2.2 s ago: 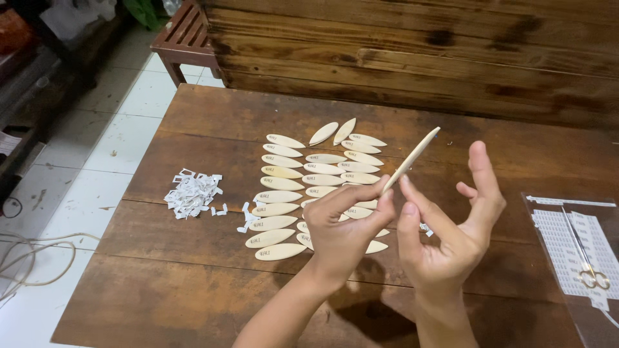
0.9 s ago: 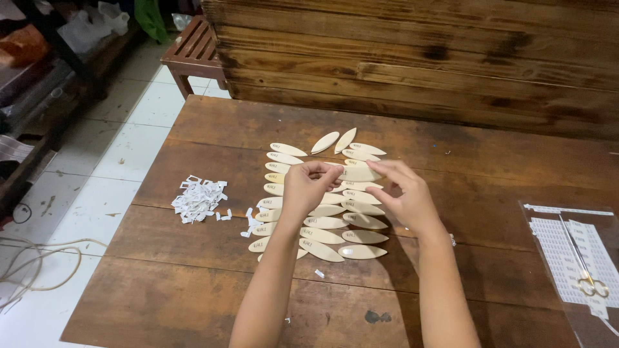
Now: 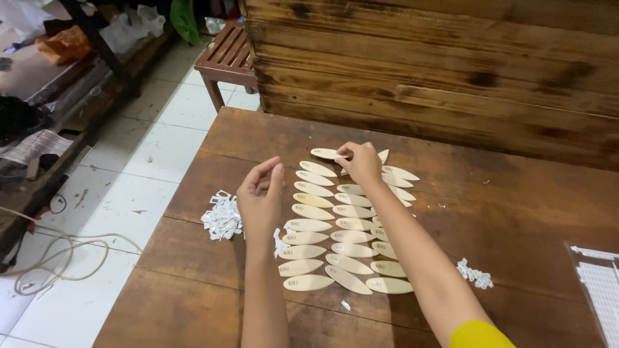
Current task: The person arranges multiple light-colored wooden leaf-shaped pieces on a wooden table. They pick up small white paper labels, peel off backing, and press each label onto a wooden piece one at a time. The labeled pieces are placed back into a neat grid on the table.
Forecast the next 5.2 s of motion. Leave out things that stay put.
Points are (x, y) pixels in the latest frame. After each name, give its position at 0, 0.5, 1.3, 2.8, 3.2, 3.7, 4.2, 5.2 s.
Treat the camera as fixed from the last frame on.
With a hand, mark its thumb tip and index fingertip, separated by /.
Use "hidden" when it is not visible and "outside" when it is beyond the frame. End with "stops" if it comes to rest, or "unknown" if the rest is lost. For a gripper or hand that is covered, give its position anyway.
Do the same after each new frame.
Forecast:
leaf-shaped wooden piece: (356, 167) (356, 167) (353, 164) (448, 230) stops
leaf-shaped wooden piece: hidden hidden hidden hidden (444, 224) (455, 229) stops
leaf-shaped wooden piece: (382, 157) (382, 157) hidden (388, 162) (385, 162) (372, 146) (313, 157) (294, 163)
left hand: (281, 167)/(278, 159) (276, 169)/(273, 160) (276, 171)/(274, 162) (383, 163)/(371, 161) (374, 166)/(372, 161) (374, 159)/(366, 152) (319, 159)/(315, 157) (302, 165)/(300, 163)
right hand: (337, 162)/(339, 154) (341, 156)/(338, 156) (360, 173)/(359, 160) (460, 238)/(439, 230) (453, 214)/(436, 210) (401, 184)/(388, 174) (328, 235)/(348, 200) (324, 192)/(344, 171)

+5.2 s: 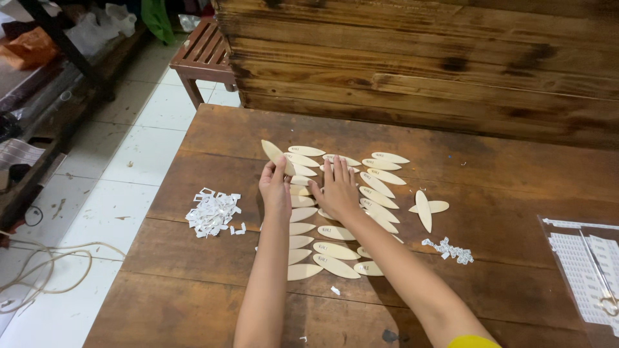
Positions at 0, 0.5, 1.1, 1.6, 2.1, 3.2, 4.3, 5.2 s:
leaf-shaped wooden piece: (277, 157) (293, 229) (305, 232) (321, 233) (411, 273) (449, 227) stops
leaf-shaped wooden piece: hidden hidden hidden hidden (389, 269) hidden (388, 306) (400, 318)
leaf-shaped wooden piece: (337, 267) (332, 266) (334, 247) (344, 251) stops
leaf-shaped wooden piece: (371, 269) (389, 269) (380, 263) (372, 257) hidden (412, 286) stops
small white paper label: hidden hidden hidden hidden hidden hidden (461, 252) (451, 228)
left hand: (284, 158)/(282, 156) (300, 232)/(294, 231) (313, 233)/(304, 226) (328, 238)/(319, 232) (389, 281)/(386, 263) (361, 252)/(366, 247) (385, 324)/(384, 294) (435, 252)/(428, 237)
right hand: (309, 184)/(327, 162) (335, 283)/(337, 266) (344, 253)/(346, 246) (354, 257)/(358, 231) (410, 261)/(410, 257) (456, 235)/(455, 222) (457, 255)/(460, 244) (453, 237)/(455, 226)

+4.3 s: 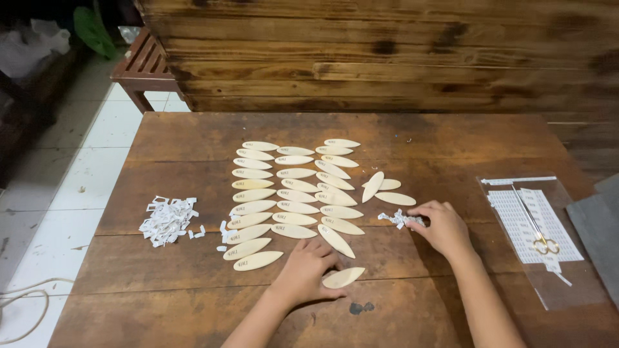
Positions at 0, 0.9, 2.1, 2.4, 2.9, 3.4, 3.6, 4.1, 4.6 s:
small white paper label: (410, 220) (388, 195) (358, 195) (356, 190) (360, 204) (365, 212) (365, 212) (366, 210) (367, 226)
left hand: (346, 297)/(342, 269) (373, 217)/(366, 205) (357, 202)/(355, 199) (353, 202)/(353, 199) (359, 212)/(359, 208) (362, 224)/(363, 221) (362, 223)/(363, 220) (361, 220)/(364, 218) (361, 225)/(358, 222)
right hand: (407, 223)/(409, 213) (390, 203)/(391, 192) (367, 202)/(368, 197) (358, 203)/(362, 202) (363, 212)/(365, 211) (365, 230)/(370, 223) (364, 233)/(372, 223) (370, 218)/(374, 219) (373, 224)/(393, 218)

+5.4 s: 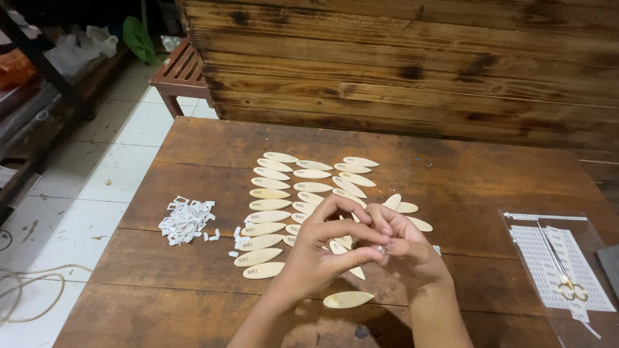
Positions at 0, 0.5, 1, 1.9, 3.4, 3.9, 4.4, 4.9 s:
leaf-shaped wooden piece: (348, 299) (348, 299) (348, 299) (348, 299) (353, 228) (367, 196) (369, 202) (368, 203)
small white paper label: (383, 249) (373, 231) (374, 231) hidden hidden hidden hidden hidden
left hand: (383, 255)/(383, 237) (376, 237)/(369, 226) (379, 238)/(371, 224) (216, 223)/(209, 221) (348, 229)/(344, 223) (373, 208)/(368, 193) (375, 216)/(374, 203) (371, 221)/(375, 207)
right hand: (384, 244)/(389, 234) (388, 232)/(382, 228) (379, 226)/(382, 231) (401, 197)/(402, 196) (356, 234)/(373, 211) (375, 199)/(379, 198) (373, 208)/(381, 207) (375, 210)/(381, 215)

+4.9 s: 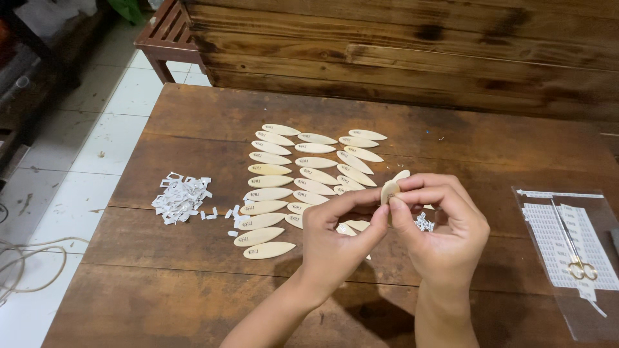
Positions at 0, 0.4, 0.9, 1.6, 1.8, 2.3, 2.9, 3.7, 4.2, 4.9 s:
leaf-shaped wooden piece: (390, 193) (391, 197) (393, 198) (395, 203) (390, 200) (373, 196) (340, 191) (307, 245) (311, 245) (326, 246)
leaf-shaped wooden piece: (354, 246) (354, 246) (354, 246) (354, 246) (354, 246) (354, 246) (354, 246) (354, 246) (348, 234) (355, 236)
small white paper label: hidden hidden hidden hidden (385, 198) (365, 189) (331, 184) (298, 244) hidden hidden
left hand: (387, 209)/(392, 194) (389, 211)/(393, 195) (389, 214)/(392, 197) (389, 218)/(389, 201) (383, 211)/(384, 201) (360, 189)/(366, 171) (331, 171)/(302, 135) (237, 145)/(238, 133) (300, 233)/(271, 199) (350, 259)/(341, 212)
right hand: (391, 197)/(398, 202) (392, 199)/(399, 206) (394, 202)/(402, 209) (400, 204)/(438, 217) (392, 198)/(433, 216) (384, 195)/(391, 182) (343, 204)/(344, 181) (314, 255)/(310, 250) (332, 250)/(345, 205) (344, 148)/(358, 126)

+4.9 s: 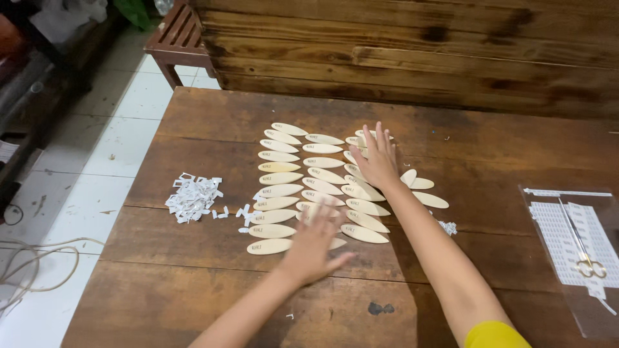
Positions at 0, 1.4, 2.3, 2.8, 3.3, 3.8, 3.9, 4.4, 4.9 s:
leaf-shaped wooden piece: (408, 179) (408, 179) (396, 234) (399, 280) (398, 273) (389, 264) (388, 263) (387, 265) (399, 272)
leaf-shaped wooden piece: (334, 244) (313, 243) stops
small white paper label: hidden hidden hidden hidden hidden (433, 226) (432, 226) (440, 222) (425, 186)
left hand: (357, 256)/(348, 210) (386, 238)/(389, 203) (367, 219)/(365, 188) (386, 285)/(379, 266) (389, 280)/(382, 261) (378, 271)/(375, 253) (378, 270)/(374, 253) (377, 274)/(373, 255) (432, 200)/(427, 187)
right hand: (350, 148)/(364, 127) (397, 168)/(382, 159) (405, 241)/(396, 230) (416, 233)/(401, 235) (425, 226)/(430, 226) (437, 235)/(434, 227) (438, 236)/(436, 227) (444, 228)/(442, 224) (420, 185)/(427, 173)

